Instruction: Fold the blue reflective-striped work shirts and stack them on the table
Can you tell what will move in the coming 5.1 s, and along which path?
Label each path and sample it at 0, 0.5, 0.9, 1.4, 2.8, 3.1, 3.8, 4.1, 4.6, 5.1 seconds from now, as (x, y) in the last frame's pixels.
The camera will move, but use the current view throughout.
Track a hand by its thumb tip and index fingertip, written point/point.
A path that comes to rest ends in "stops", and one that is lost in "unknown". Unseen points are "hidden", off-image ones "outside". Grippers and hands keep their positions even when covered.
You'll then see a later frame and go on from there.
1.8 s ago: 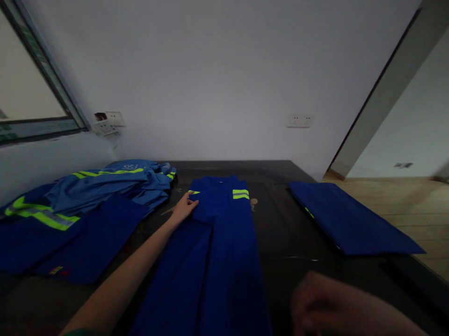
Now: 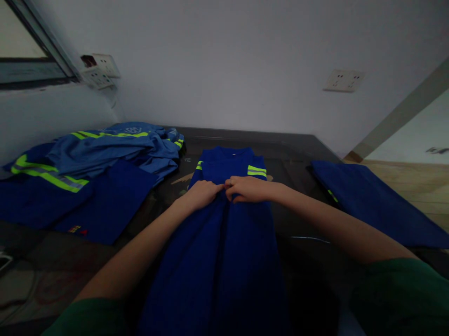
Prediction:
dark blue reflective-striped work shirt: (224, 224) (222, 227) (222, 228) (223, 228) (223, 225) (222, 227) (221, 237) (221, 233) (223, 228) (230, 219)
left hand: (215, 194)/(221, 192) (221, 208)/(225, 202) (222, 217)/(221, 209) (230, 252)/(219, 256) (229, 200)/(228, 195) (225, 206)/(223, 202) (216, 301)/(211, 316) (216, 300)/(218, 283) (230, 228)/(228, 205) (237, 213)/(233, 194)
right hand: (235, 203)/(229, 202) (230, 199)/(225, 199) (229, 201)/(229, 199) (227, 196)/(225, 195) (248, 180)/(244, 171) (226, 197)/(226, 196) (223, 200)/(228, 198) (223, 200)/(228, 198) (225, 195)/(222, 187) (229, 187)/(223, 177)

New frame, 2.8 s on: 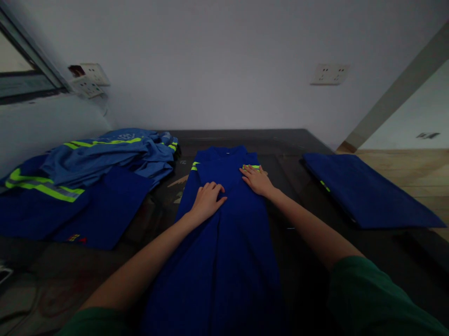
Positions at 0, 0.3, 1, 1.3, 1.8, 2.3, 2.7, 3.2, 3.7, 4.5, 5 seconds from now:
dark blue reflective-striped work shirt: (221, 222) (219, 224) (219, 234) (219, 230) (221, 226) (228, 217) (229, 214) (229, 216) (229, 211) (232, 247) (234, 253)
left hand: (225, 197)/(224, 193) (221, 204)/(219, 200) (216, 294)/(212, 308) (216, 293)/(217, 277) (227, 225)/(224, 202) (233, 210)/(228, 191) (235, 213)/(235, 194) (236, 217)/(235, 196) (231, 203)/(231, 186) (229, 234)/(233, 215) outside
right hand: (243, 177)/(239, 169) (222, 195)/(221, 194) (219, 198)/(224, 196) (219, 198)/(224, 196) (221, 194)/(218, 186) (224, 185)/(218, 176) (227, 179)/(224, 168) (236, 166)/(233, 160) (240, 169)/(242, 161) (277, 266)/(265, 241) (286, 283)/(271, 261)

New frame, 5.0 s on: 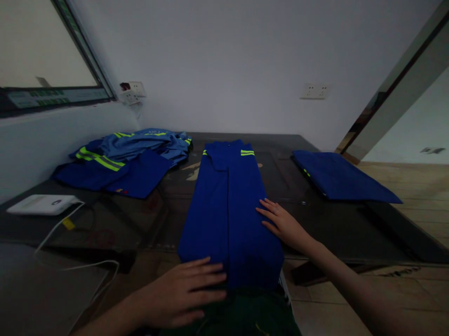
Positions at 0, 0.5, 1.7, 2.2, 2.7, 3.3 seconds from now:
dark blue reflective-striped work shirt: (229, 205) (229, 206) (233, 217) (265, 237) (237, 192) (233, 196)
left hand: (200, 308)/(225, 286) (193, 254)/(216, 256) (183, 271)/(202, 255) (190, 213)/(204, 184) (214, 158)/(214, 157) (208, 161)/(206, 163)
right hand: (264, 224)/(255, 212) (282, 257)/(255, 253) (306, 273)/(288, 258) (362, 206)/(337, 188) (252, 151)/(252, 152) (253, 164)/(253, 163)

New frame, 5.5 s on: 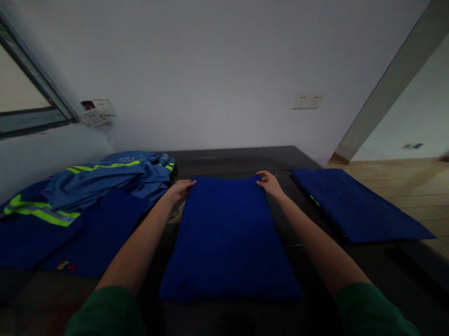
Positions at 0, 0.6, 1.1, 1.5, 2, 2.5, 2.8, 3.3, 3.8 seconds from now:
right hand: (257, 183)/(256, 175) (250, 185)/(248, 178) (243, 196)/(245, 186) (276, 226)/(274, 212) (287, 279)/(281, 254) (285, 276)/(281, 259) (288, 275)/(283, 259) (292, 273)/(280, 259) (277, 257)/(268, 241)

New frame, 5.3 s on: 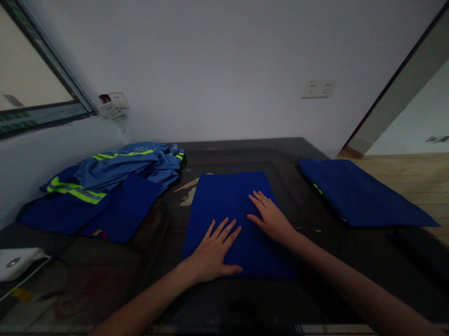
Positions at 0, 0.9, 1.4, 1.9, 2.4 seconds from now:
left hand: (240, 272)/(242, 230) (221, 189)/(221, 181) (197, 187)/(196, 182) (206, 190)/(205, 188) (203, 192)/(203, 181)
right hand: (248, 217)/(248, 199) (251, 191)/(249, 183) (268, 197)/(267, 186) (289, 238)/(287, 218) (278, 242)/(270, 221)

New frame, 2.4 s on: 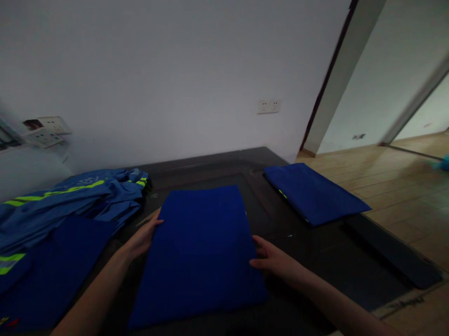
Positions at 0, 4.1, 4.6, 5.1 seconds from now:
dark blue reflective-striped work shirt: (202, 247) (285, 200) stops
light blue reflective-striped NJPC work shirt: (63, 205) (157, 265) (210, 262) (206, 267)
right hand: (249, 263)/(242, 238) (208, 225)/(202, 226) (232, 215)/(230, 212) (226, 221)/(221, 219)

